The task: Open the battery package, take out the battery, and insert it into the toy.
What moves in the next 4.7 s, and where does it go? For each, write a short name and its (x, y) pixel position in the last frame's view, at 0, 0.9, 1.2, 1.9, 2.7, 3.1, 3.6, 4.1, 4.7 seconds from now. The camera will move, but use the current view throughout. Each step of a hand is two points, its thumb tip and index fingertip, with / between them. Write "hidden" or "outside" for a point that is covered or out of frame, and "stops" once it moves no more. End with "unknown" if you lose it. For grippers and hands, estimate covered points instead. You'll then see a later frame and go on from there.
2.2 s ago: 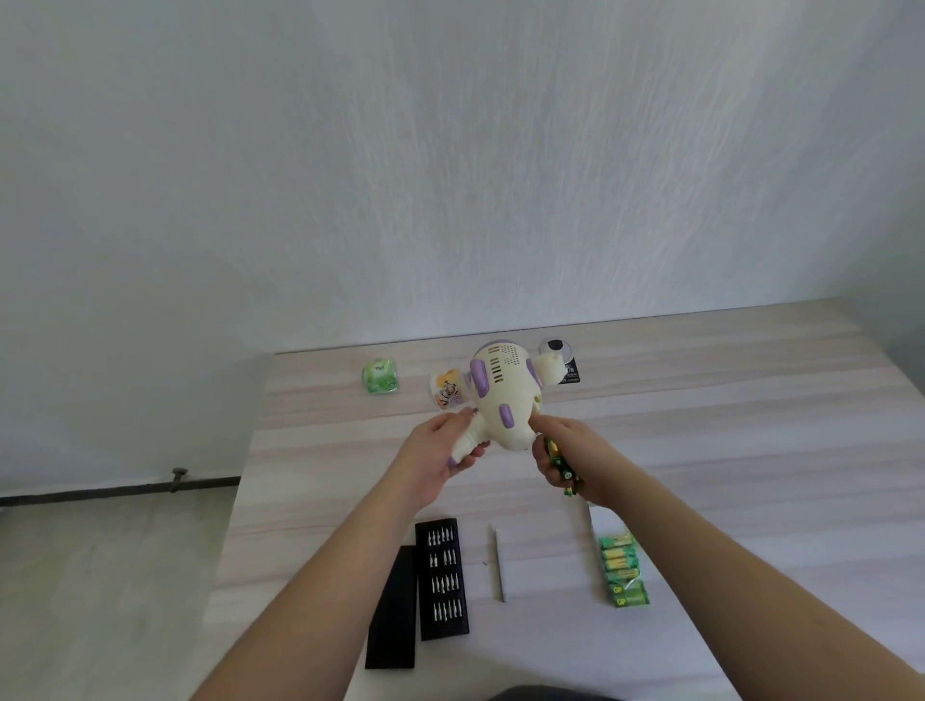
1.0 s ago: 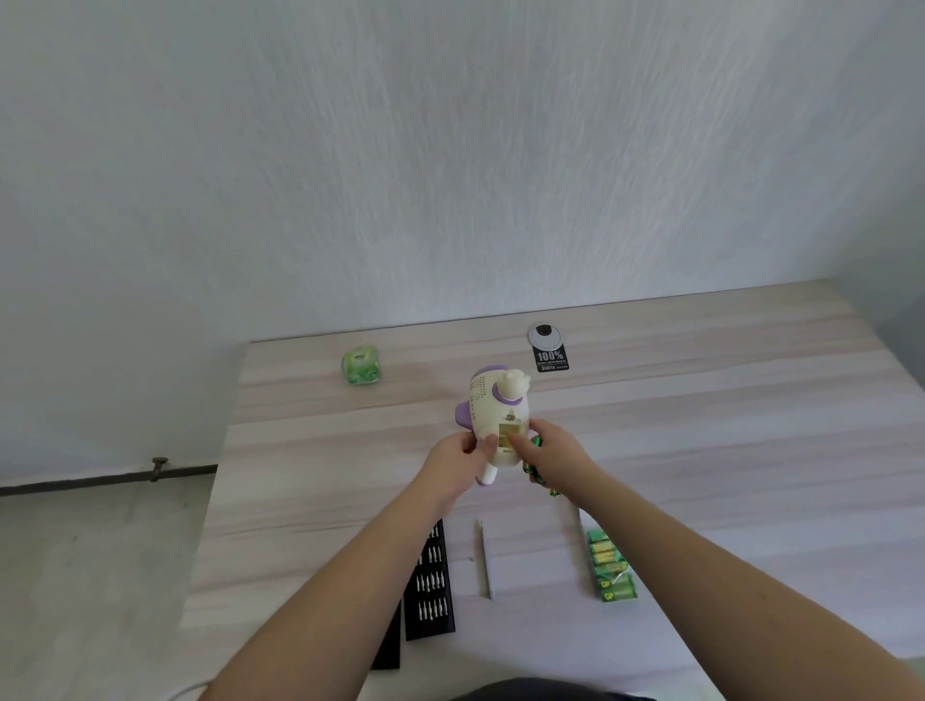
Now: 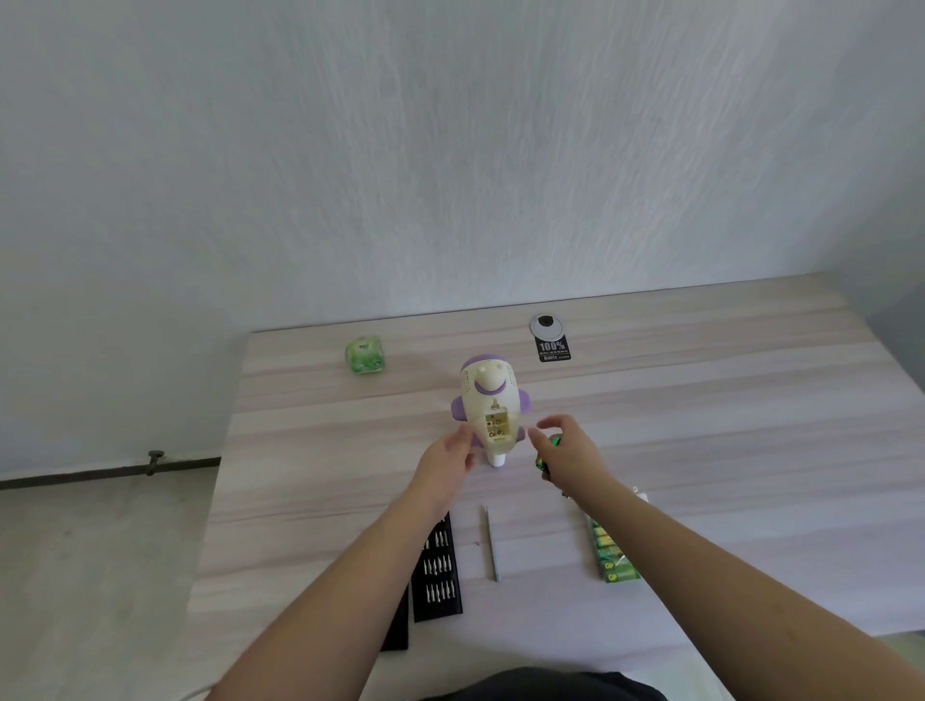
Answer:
left hand: (470, 423)/(485, 446) (517, 566)/(525, 520) (526, 574)/(536, 515) (526, 553)/(514, 510) (518, 555)/(503, 521) (524, 562)/(512, 510) (528, 559)/(522, 518) (529, 581)/(508, 539) (530, 554)/(517, 506)
right hand: (532, 428)/(538, 428) (497, 524)/(508, 512) (496, 529)/(505, 518) (544, 539)/(534, 517) (520, 521)/(523, 505) (539, 511)/(545, 512) (549, 512)/(548, 519) (544, 500)/(540, 494) (535, 526)/(540, 490)

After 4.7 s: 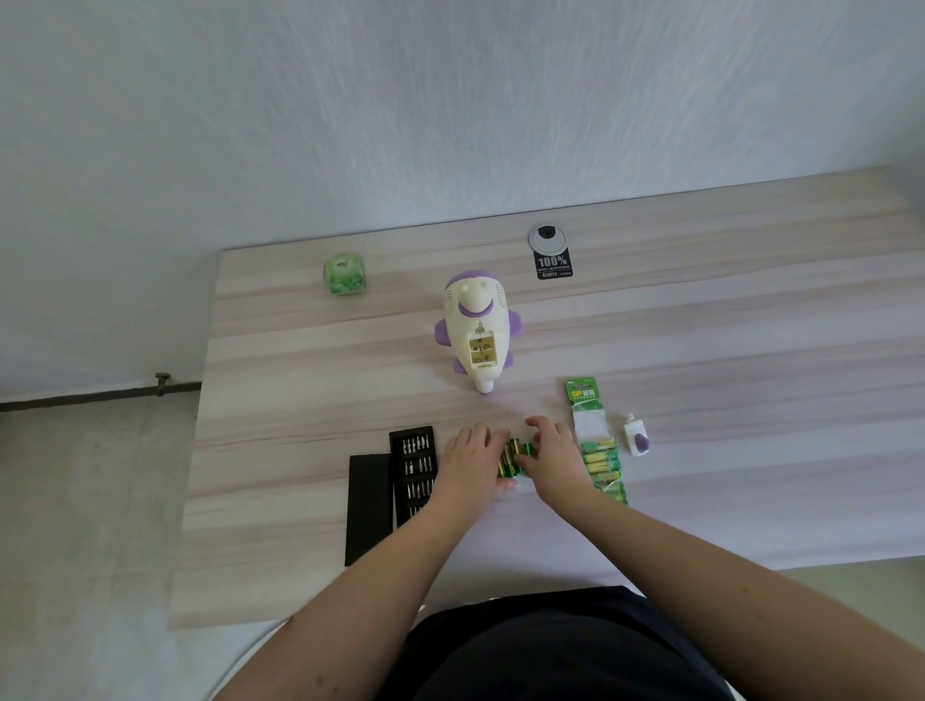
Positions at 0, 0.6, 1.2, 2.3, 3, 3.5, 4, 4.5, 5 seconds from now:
left hand: (516, 479)/(505, 433) (504, 473)/(503, 430) (487, 445)/(485, 446) (489, 455)/(489, 440) (528, 448)/(527, 441) (612, 468)/(587, 438) (598, 470)/(583, 438) stops
right hand: (523, 452)/(530, 416) (535, 455)/(530, 436) (552, 446)/(542, 446) (547, 467)/(544, 444) (656, 408)/(639, 401) (646, 433)/(632, 430) (614, 443)/(601, 434) (628, 446)/(612, 438) (610, 448)/(601, 428)

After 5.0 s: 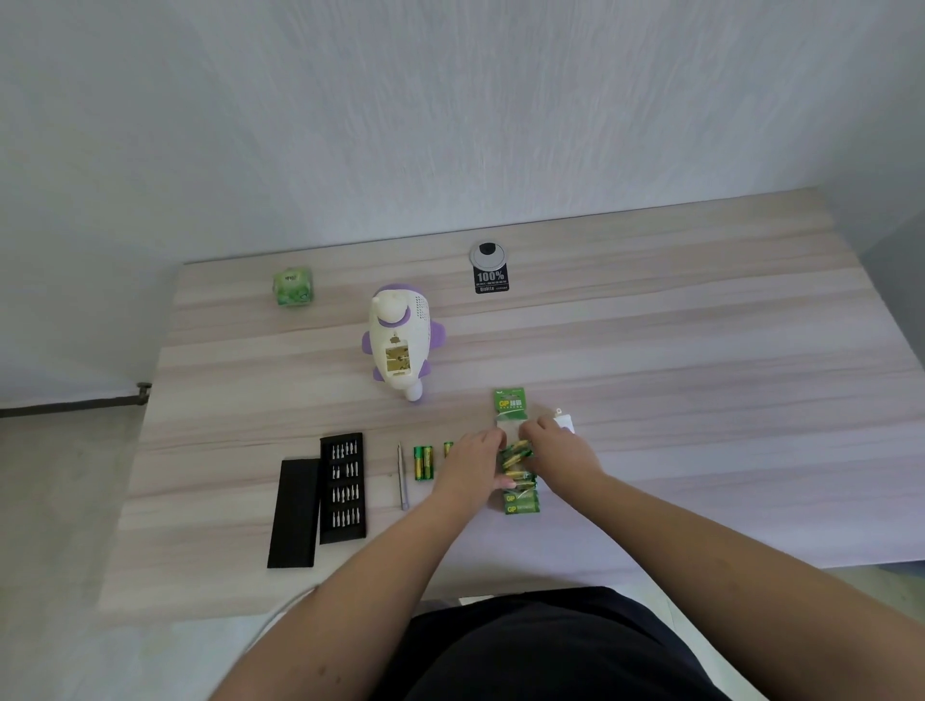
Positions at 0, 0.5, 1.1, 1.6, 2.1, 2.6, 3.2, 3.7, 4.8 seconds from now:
green and gold AA battery: (517, 458) (517, 459) (527, 434) (424, 427) (268, 419) (260, 398) (333, 371) (343, 358) (334, 359)
green and gold AA battery: (515, 449) (524, 441) (539, 428) (443, 410) (333, 402) (335, 398) (387, 367) (382, 374) (385, 376)
left hand: (517, 479)/(501, 445) (516, 479)/(498, 443) (507, 444)/(505, 409) (430, 431)/(430, 417) (299, 414)/(315, 397) (289, 397)/(296, 381) (347, 379)/(348, 366) (355, 370)/(361, 345) (359, 362)/(356, 355)
right hand: (532, 456)/(525, 437) (544, 453)/(536, 446) (538, 432)/(532, 462) (448, 407)/(449, 449) (347, 413)/(328, 427) (350, 392)/(326, 392) (406, 374)/(375, 354) (387, 374)/(364, 368) (396, 357)/(376, 360)

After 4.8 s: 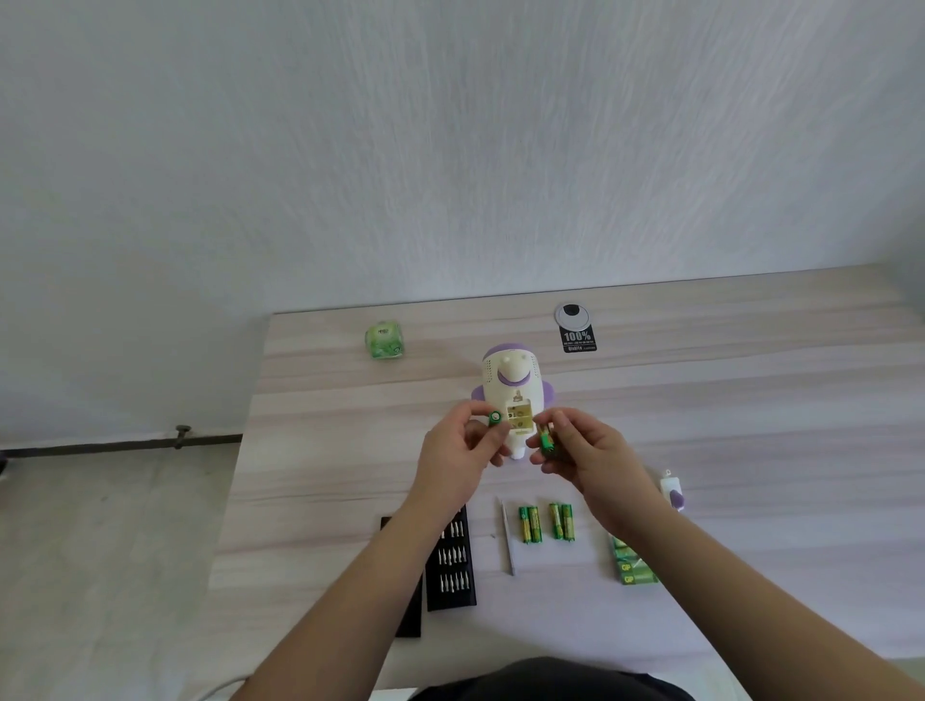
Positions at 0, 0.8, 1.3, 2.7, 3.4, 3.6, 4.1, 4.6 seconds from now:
green and gold AA battery: (494, 419) (504, 402) (514, 409) stops
green and gold AA battery: (546, 438) (543, 401) (532, 410) (522, 411) stops
left hand: (505, 421)/(498, 415) (501, 404)/(500, 387) (516, 414)/(511, 399) (509, 421)/(508, 396) (504, 441)/(505, 414) (502, 450)/(503, 417) (544, 481)/(538, 481) (596, 532)/(588, 523)
right hand: (554, 419)/(532, 421) (540, 403)/(543, 386) (530, 418)/(529, 407) (530, 416)/(527, 393) (536, 450)/(526, 418) (553, 452)/(542, 421) (649, 512)/(641, 493) (674, 540)/(660, 524)

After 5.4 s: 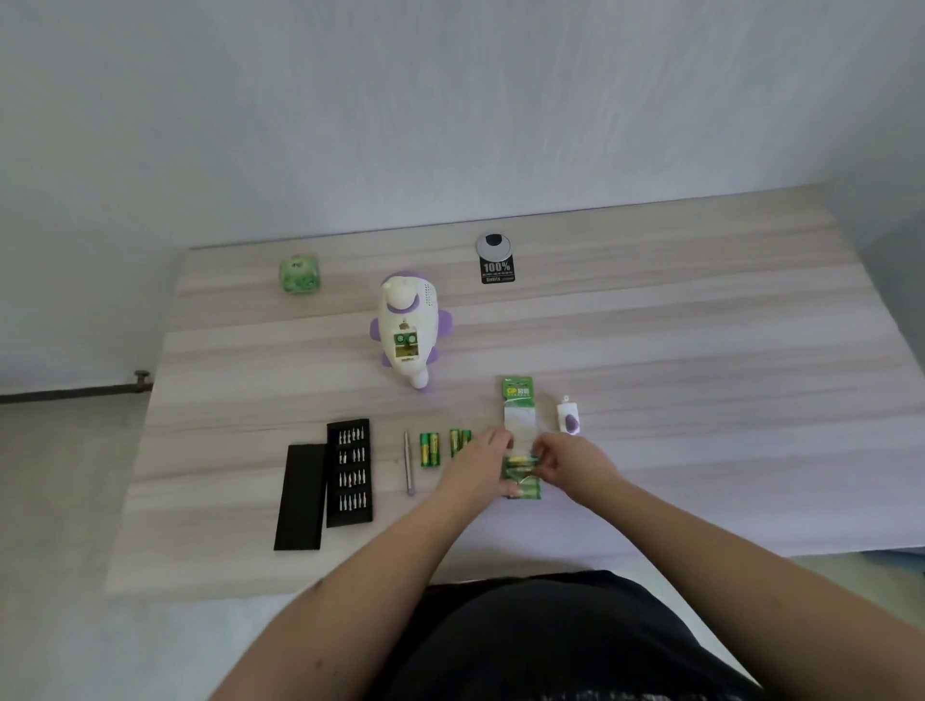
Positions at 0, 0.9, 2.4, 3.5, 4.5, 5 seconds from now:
green and gold AA battery: (522, 473) (537, 456) (320, 362) (377, 346) (400, 350) (401, 352)
green and gold AA battery: (522, 463) (543, 448) (336, 360) (410, 345) stops
left hand: (523, 489)/(510, 446) (521, 492)/(509, 439) (344, 364)/(338, 343) (377, 354)/(378, 337) (400, 359)/(398, 345) (391, 364)/(385, 336)
right hand: (534, 469)/(536, 455) (559, 457)/(554, 456) (343, 372)/(332, 343) (416, 346)/(416, 333) (416, 360)/(418, 346) (425, 337)/(436, 313)

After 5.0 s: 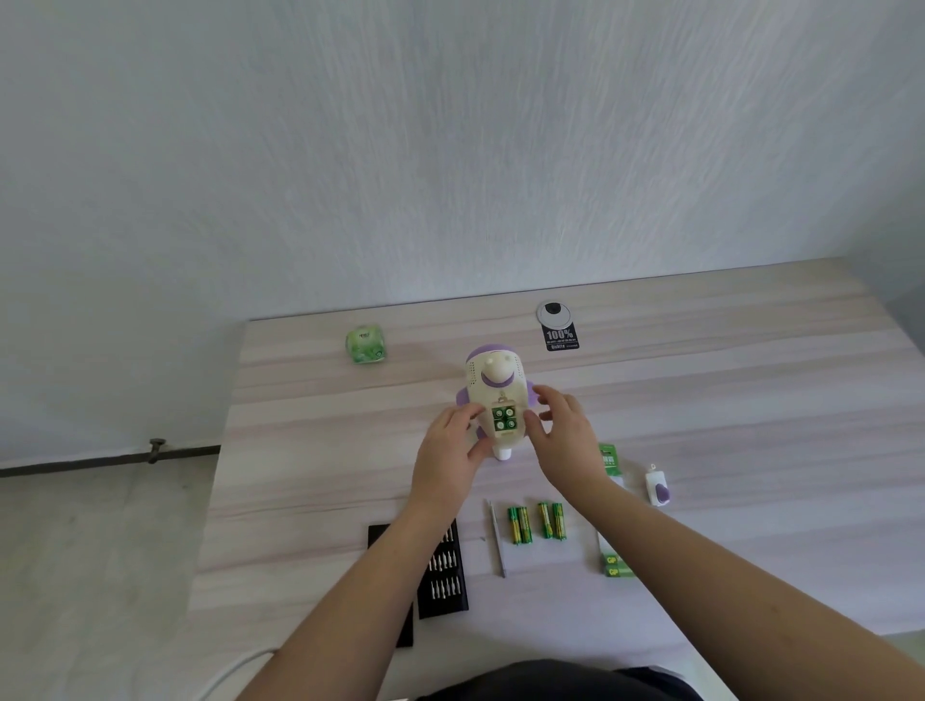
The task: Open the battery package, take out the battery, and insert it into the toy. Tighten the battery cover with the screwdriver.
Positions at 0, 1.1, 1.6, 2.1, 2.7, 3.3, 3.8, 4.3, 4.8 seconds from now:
cream and purple toy airplane: (497, 397) (499, 428) (513, 431) (523, 430) (529, 432) (530, 427) (524, 427) (529, 427) (530, 431)
white and purple battery cover: (658, 486) (658, 486) (658, 486) (657, 488) (667, 468) (551, 423) (540, 427) stops
green and gold AA battery: (499, 413) (507, 442) (514, 442) (519, 437) (524, 436) hidden hidden hidden hidden
green and gold AA battery: (509, 412) (516, 436) (523, 434) (527, 428) (531, 427) hidden hidden hidden hidden
green and gold AA battery: (500, 425) (515, 452) (523, 451) (528, 446) (533, 445) hidden hidden hidden hidden
green and gold AA battery: (510, 423) (523, 446) (531, 444) (537, 437) (542, 435) hidden hidden hidden hidden
left hand: (491, 438)/(483, 409) (485, 443)/(471, 380) (502, 449)/(493, 384) (506, 451)/(490, 388) (513, 450)/(492, 389) (526, 442)/(513, 401) (531, 432)/(524, 407) (531, 432)/(529, 408) (529, 441)/(529, 400)
right hand: (527, 410)/(532, 385) (526, 429)/(516, 402) (538, 426)/(525, 406) (653, 471)/(662, 453) (652, 471)/(667, 452) (552, 428)/(545, 407) (542, 430)/(542, 422) (545, 432)/(547, 421) (548, 424)/(546, 424)

